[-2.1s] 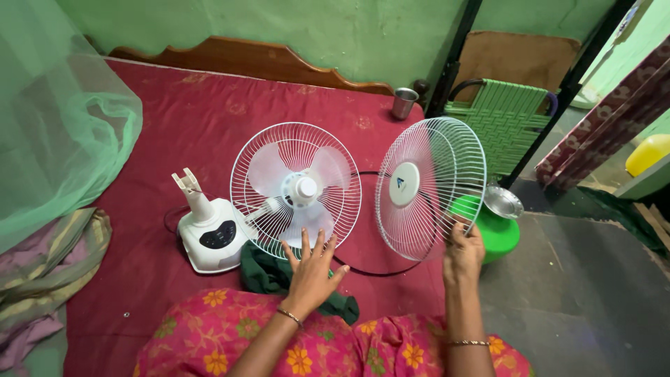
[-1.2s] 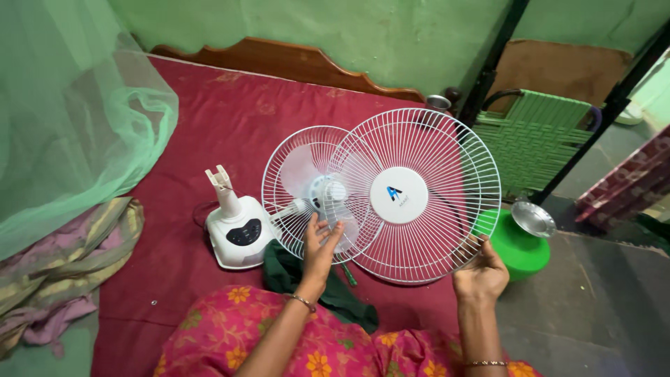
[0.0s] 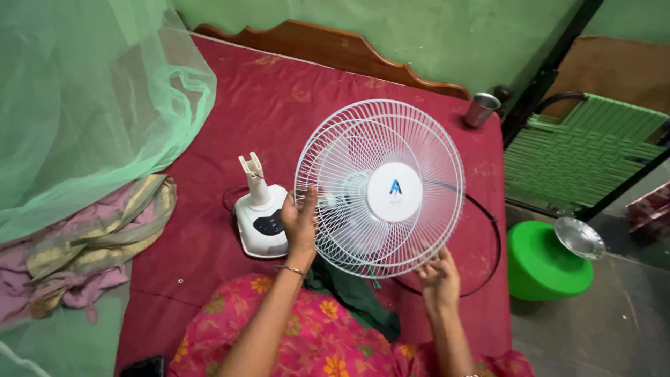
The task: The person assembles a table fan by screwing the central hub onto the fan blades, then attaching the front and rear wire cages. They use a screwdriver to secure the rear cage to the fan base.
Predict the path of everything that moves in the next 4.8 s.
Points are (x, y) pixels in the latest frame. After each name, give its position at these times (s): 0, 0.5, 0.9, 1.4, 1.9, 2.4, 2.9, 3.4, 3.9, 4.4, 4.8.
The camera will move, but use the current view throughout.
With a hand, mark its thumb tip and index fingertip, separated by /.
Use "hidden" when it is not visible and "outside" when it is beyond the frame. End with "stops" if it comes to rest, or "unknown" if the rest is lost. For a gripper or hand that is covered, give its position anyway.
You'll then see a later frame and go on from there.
white front fan grille with logo: (387, 191) (380, 203) (375, 197) (371, 197) (370, 197) (370, 196) (371, 194) (365, 193) (359, 189) stops
left hand: (311, 190)/(310, 193) (320, 181)/(303, 171) (327, 178)/(301, 153) (325, 177)/(300, 150) (325, 177)/(301, 149) (325, 176)/(302, 149) (325, 175)/(303, 150) (316, 174)/(295, 149) (305, 175)/(287, 155) stops
right hand: (433, 263)/(435, 237) (423, 251)/(423, 245) (413, 242)/(414, 242) (410, 245)/(407, 244) (409, 245)/(407, 245) (408, 243)/(408, 245) (408, 241)/(409, 244) (410, 241)/(412, 241) (409, 237)/(415, 231) stops

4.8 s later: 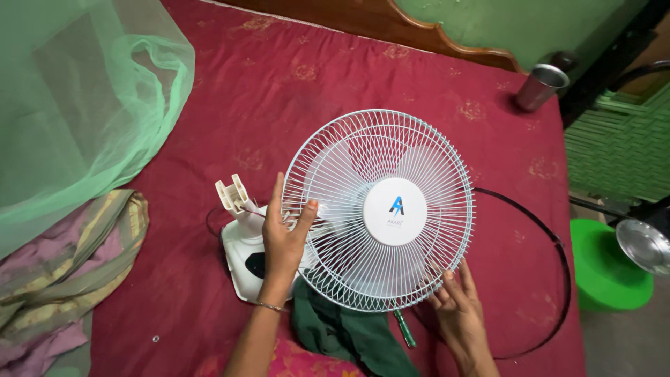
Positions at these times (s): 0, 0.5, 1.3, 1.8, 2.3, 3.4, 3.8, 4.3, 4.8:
white front fan grille with logo: (385, 210) (385, 210) (384, 204) (383, 201) (382, 201) (379, 199) (379, 195) (384, 205) (383, 207)
dark green cloth: (347, 333) (347, 333) (347, 333) (347, 333) (347, 333) (347, 333) (347, 333) (347, 333) (369, 351)
left hand: (314, 204)/(285, 175) (349, 257)/(301, 214) (384, 317)/(340, 260) (378, 309)/(385, 269) (381, 311)/(383, 268) (382, 311)/(377, 260) unknown
right hand: (449, 275)/(458, 257) (446, 273)/(456, 254) (443, 267)/(455, 247) (445, 267)/(457, 248) (443, 266)/(458, 248) (451, 265)/(457, 246) (454, 265)/(456, 250) (399, 328)/(398, 311) (380, 352)/(383, 331)

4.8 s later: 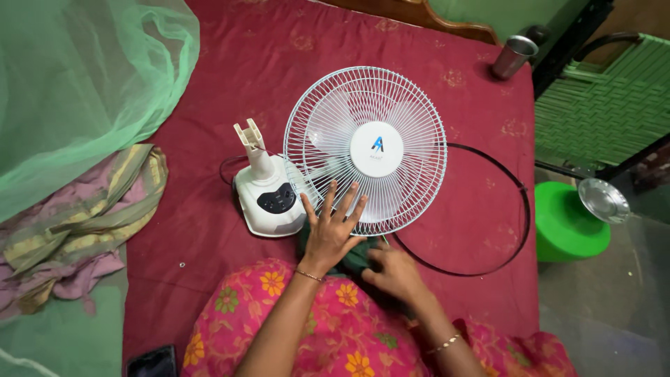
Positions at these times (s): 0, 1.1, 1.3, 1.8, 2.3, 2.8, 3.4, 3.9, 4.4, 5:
black fan rim ring: (455, 208) (455, 208) (457, 205) (492, 198) (481, 153) (360, 151) (362, 154) (386, 114) (367, 150) (376, 114)
dark green cloth: (358, 264) (361, 291) stops
right hand: (367, 276)/(370, 260) (407, 251)/(419, 246) (411, 244)/(418, 242) (446, 230)/(448, 226) (446, 206)/(451, 202) (381, 204)/(378, 196) (387, 212)/(386, 207) (394, 205)/(393, 201) (386, 214)/(385, 209) (388, 212)/(388, 208)

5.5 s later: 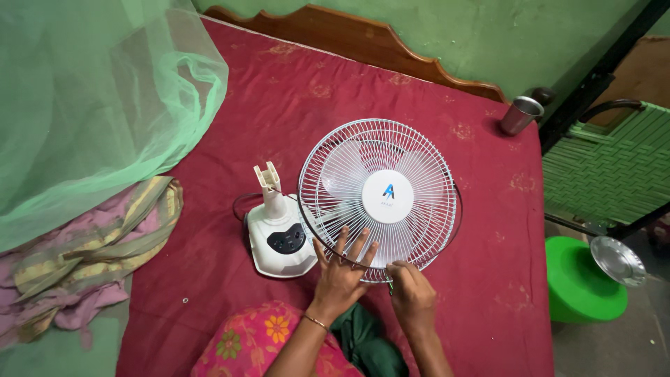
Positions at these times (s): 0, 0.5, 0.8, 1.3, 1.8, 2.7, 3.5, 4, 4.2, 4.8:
black fan rim ring: (380, 205) (382, 186) (381, 203) (383, 204) (388, 188) (387, 182) (374, 194) (376, 198) stops
left hand: (375, 284)/(378, 242) (379, 282)/(377, 242) (377, 283)/(375, 242) (375, 285)/(374, 240) (371, 282)/(346, 231) (380, 276)/(323, 231) (375, 273)/(308, 232) (375, 274)/(315, 229) (376, 280)/(328, 226) (374, 279)/(329, 225)

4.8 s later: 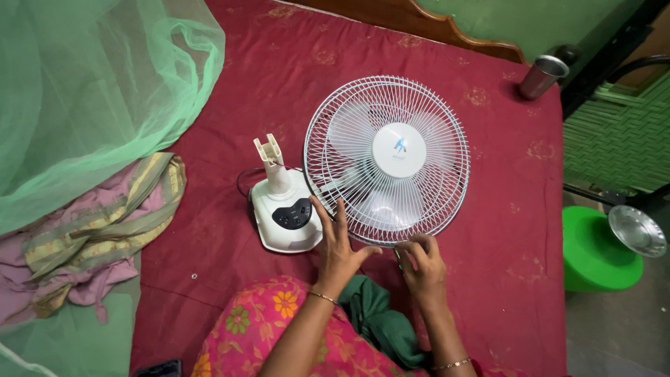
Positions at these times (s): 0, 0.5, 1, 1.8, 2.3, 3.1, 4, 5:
white front fan grille with logo: (395, 154) (397, 154) (397, 156) (402, 153) (403, 155) (420, 173) (422, 180) (516, 210)
black fan rim ring: (385, 171) (386, 171) (387, 171) (391, 171) (390, 166) (395, 173) (407, 177) (525, 208)
left hand: (384, 252)/(336, 198) (381, 249)/(344, 200) (381, 242)/(343, 200) (378, 241)/(340, 198) (377, 240)/(322, 199) (353, 226)/(316, 202) (354, 193)/(344, 175) (527, 307)/(532, 266)
right hand: (398, 250)/(401, 243) (400, 249)/(405, 243) (399, 251)/(402, 247) (402, 253)/(404, 245) (398, 252)/(416, 240) (442, 235)/(464, 233) (430, 241)/(460, 227) (524, 231)/(581, 193)

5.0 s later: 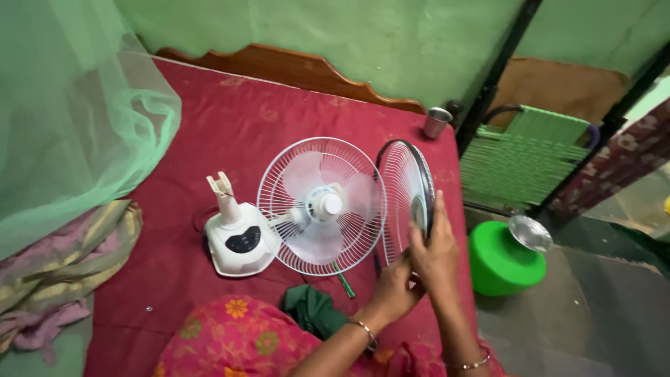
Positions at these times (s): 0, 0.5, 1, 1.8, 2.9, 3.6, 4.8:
white front fan grille with logo: (407, 209) (458, 236) (474, 221) (478, 202) (449, 217) (437, 222) (418, 233)
black fan rim ring: (412, 207) (459, 236) (479, 222) (484, 200) (455, 217) (442, 223) (424, 236)
left hand: (427, 282)/(428, 251) (403, 268)/(399, 239) (387, 243)/(369, 225) (380, 221)/(375, 208) (351, 174)/(350, 169) (368, 140)/(363, 137) (376, 138)/(372, 128)
right hand: (413, 222)/(441, 191) (522, 247)/(539, 230) (559, 260)/(568, 242) (567, 257)/(579, 240) (544, 252)/(548, 230) (534, 247)/(533, 225) (518, 246)/(513, 225)

